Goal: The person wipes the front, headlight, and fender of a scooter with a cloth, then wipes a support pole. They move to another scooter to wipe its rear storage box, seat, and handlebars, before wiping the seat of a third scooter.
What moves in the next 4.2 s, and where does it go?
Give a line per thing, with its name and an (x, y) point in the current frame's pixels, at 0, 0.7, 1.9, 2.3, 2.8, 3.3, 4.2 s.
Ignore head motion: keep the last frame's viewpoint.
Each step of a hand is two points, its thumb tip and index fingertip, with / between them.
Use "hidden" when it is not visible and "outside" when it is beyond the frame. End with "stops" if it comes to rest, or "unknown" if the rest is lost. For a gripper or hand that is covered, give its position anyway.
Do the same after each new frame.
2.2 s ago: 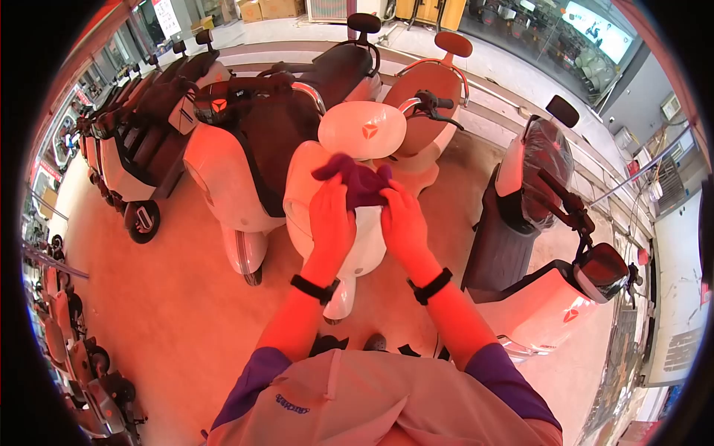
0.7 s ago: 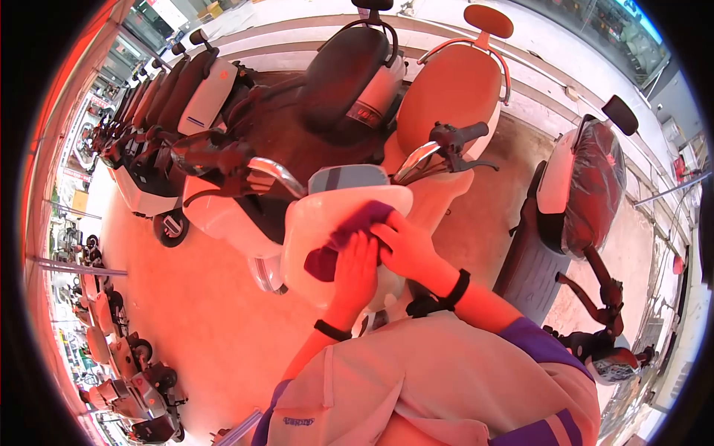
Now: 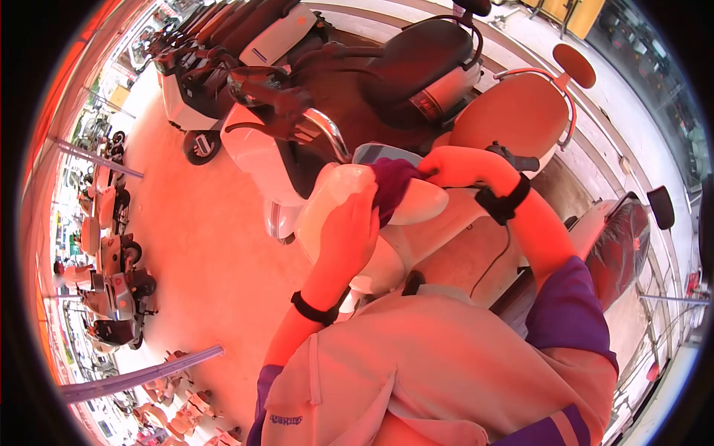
purple cleaning cloth: (390, 184) (391, 169) (466, 188) (489, 199) (500, 211) (400, 215) (315, 219)
left hand: (376, 208)/(373, 187) (380, 223)/(381, 211) (446, 235)/(448, 223) (455, 254)/(462, 244) (453, 258)/(465, 249) (344, 231)/(347, 218) (301, 229)/(295, 215)
right hand: (421, 184)/(413, 181) (414, 144)/(401, 126) (492, 182)/(488, 165) (519, 210)/(518, 196) (516, 226)/(513, 206) (426, 227)/(420, 212) (324, 253)/(320, 232)

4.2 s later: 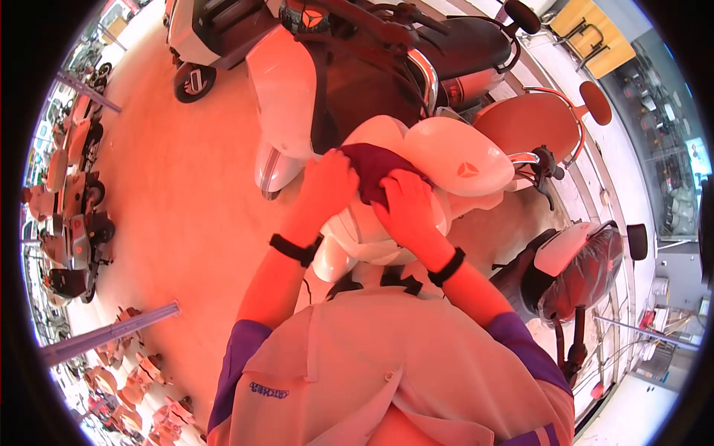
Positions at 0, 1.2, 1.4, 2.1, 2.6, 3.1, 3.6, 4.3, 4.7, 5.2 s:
purple cleaning cloth: (374, 168) (412, 200) (412, 193) (429, 206) (425, 203) (392, 247) (344, 231) (343, 244) (369, 253) (375, 255)
left hand: (350, 176)/(344, 160) (393, 223)/(402, 196) (392, 203)/(397, 172) (423, 238)/(432, 212) (408, 233)/(418, 207) (363, 257)/(379, 250) (335, 238)/(336, 219) (342, 254)/(343, 243) (359, 266)/(359, 256) (367, 271)/(372, 259)
right hand: (379, 207)/(384, 183) (405, 249)/(403, 236) (419, 235)/(418, 222) (435, 243)/(449, 227) (427, 241)/(439, 219) (383, 263)/(386, 251) (355, 262)/(353, 239) (353, 265)/(345, 254) (384, 268)/(383, 259) (389, 266)/(386, 253)

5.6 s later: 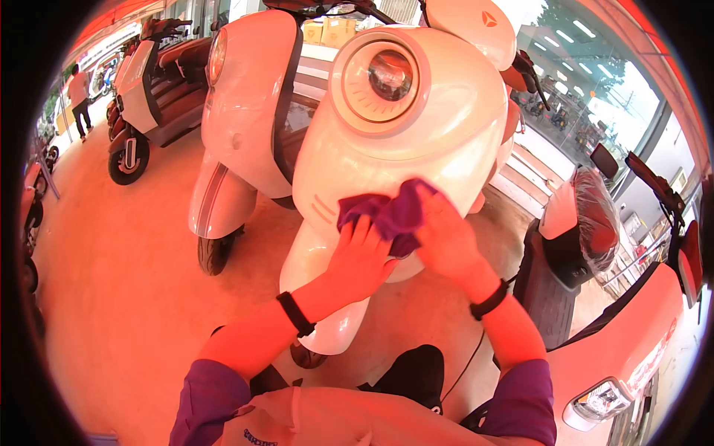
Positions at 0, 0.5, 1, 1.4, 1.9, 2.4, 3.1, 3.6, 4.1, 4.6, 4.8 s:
purple cleaning cloth: (390, 216) (364, 215) (423, 214) (340, 313) (311, 289) (314, 250) (310, 289) (307, 300) (342, 277) (345, 308) (352, 286)
left hand: (391, 262)/(391, 225) (355, 245)/(343, 210) (401, 249)/(407, 219) (326, 335)/(331, 309) (312, 312)/(302, 287) (319, 268)/(313, 256) (320, 307)/(317, 288) (288, 300)/(288, 285) (352, 301)/(347, 272) (339, 333)/(344, 305) (340, 307)/(341, 277)
right hand: (423, 236)/(412, 216) (373, 246)/(371, 216) (424, 234)/(439, 204) (341, 341)/(353, 312) (318, 315)/(322, 285) (317, 290)/(323, 263) (327, 320)/(323, 293) (293, 320)/(289, 300) (351, 301)/(369, 278) (335, 336)/(346, 308) (352, 304)/(369, 280)

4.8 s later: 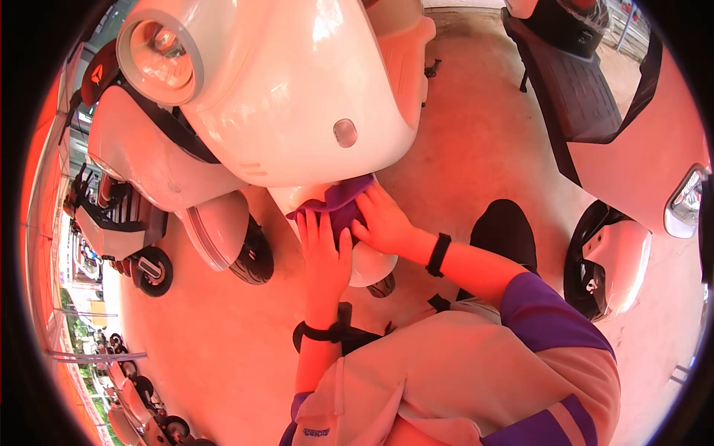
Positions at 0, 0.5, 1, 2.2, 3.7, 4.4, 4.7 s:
purple cleaning cloth: (340, 206) (348, 207) (308, 148) (276, 170) (376, 131) (292, 107) (269, 138)
left hand: (345, 235)/(323, 208) (346, 238)/(333, 209) (317, 200)/(304, 188) (287, 212)/(277, 201) (362, 185)/(356, 160) (297, 201)/(275, 174) (297, 218)/(278, 199)
right hand: (355, 222)/(352, 187) (371, 208)/(363, 186) (307, 171)/(279, 159) (264, 199)/(245, 191) (383, 156)/(374, 113) (289, 130)/(269, 90) (260, 171)/(234, 152)

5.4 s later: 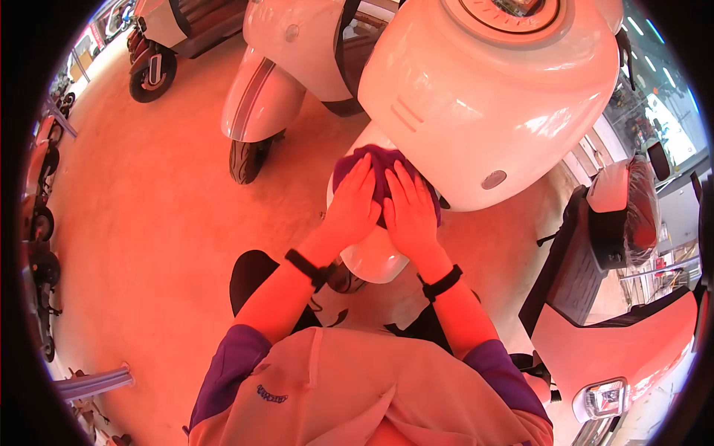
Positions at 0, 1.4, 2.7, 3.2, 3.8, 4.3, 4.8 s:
purple cleaning cloth: (384, 178) (409, 199) (389, 219) (177, 208) hidden hidden hidden
left hand: (371, 203)/(371, 169) (387, 216)/(390, 184) (384, 259)/(388, 227) (210, 271)/(201, 227) unknown
right hand: (388, 202)/(392, 171) (402, 223)/(412, 192) (390, 262)/(403, 238) (175, 223)/(141, 198) unknown

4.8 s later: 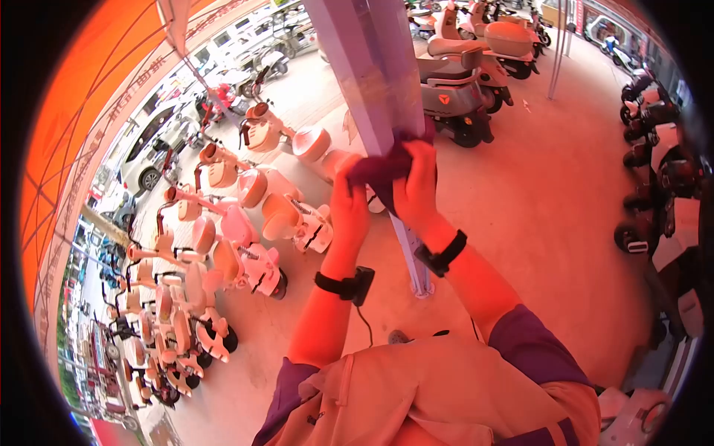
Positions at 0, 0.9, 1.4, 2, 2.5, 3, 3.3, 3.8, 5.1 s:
purple cleaning cloth: (386, 172) (410, 151) (374, 8) outside outside (428, 154) (428, 133) (420, 135) (402, 175)
left hand: (361, 183)/(359, 163) (390, 163)/(379, 141) outside unknown
right hand: (402, 166)/(405, 143) (447, 145)/(452, 125) (385, 44)/outside outside outside (434, 172)/(416, 147) (434, 156)/(416, 127) (425, 156)/(406, 126) (412, 179)/(401, 143)

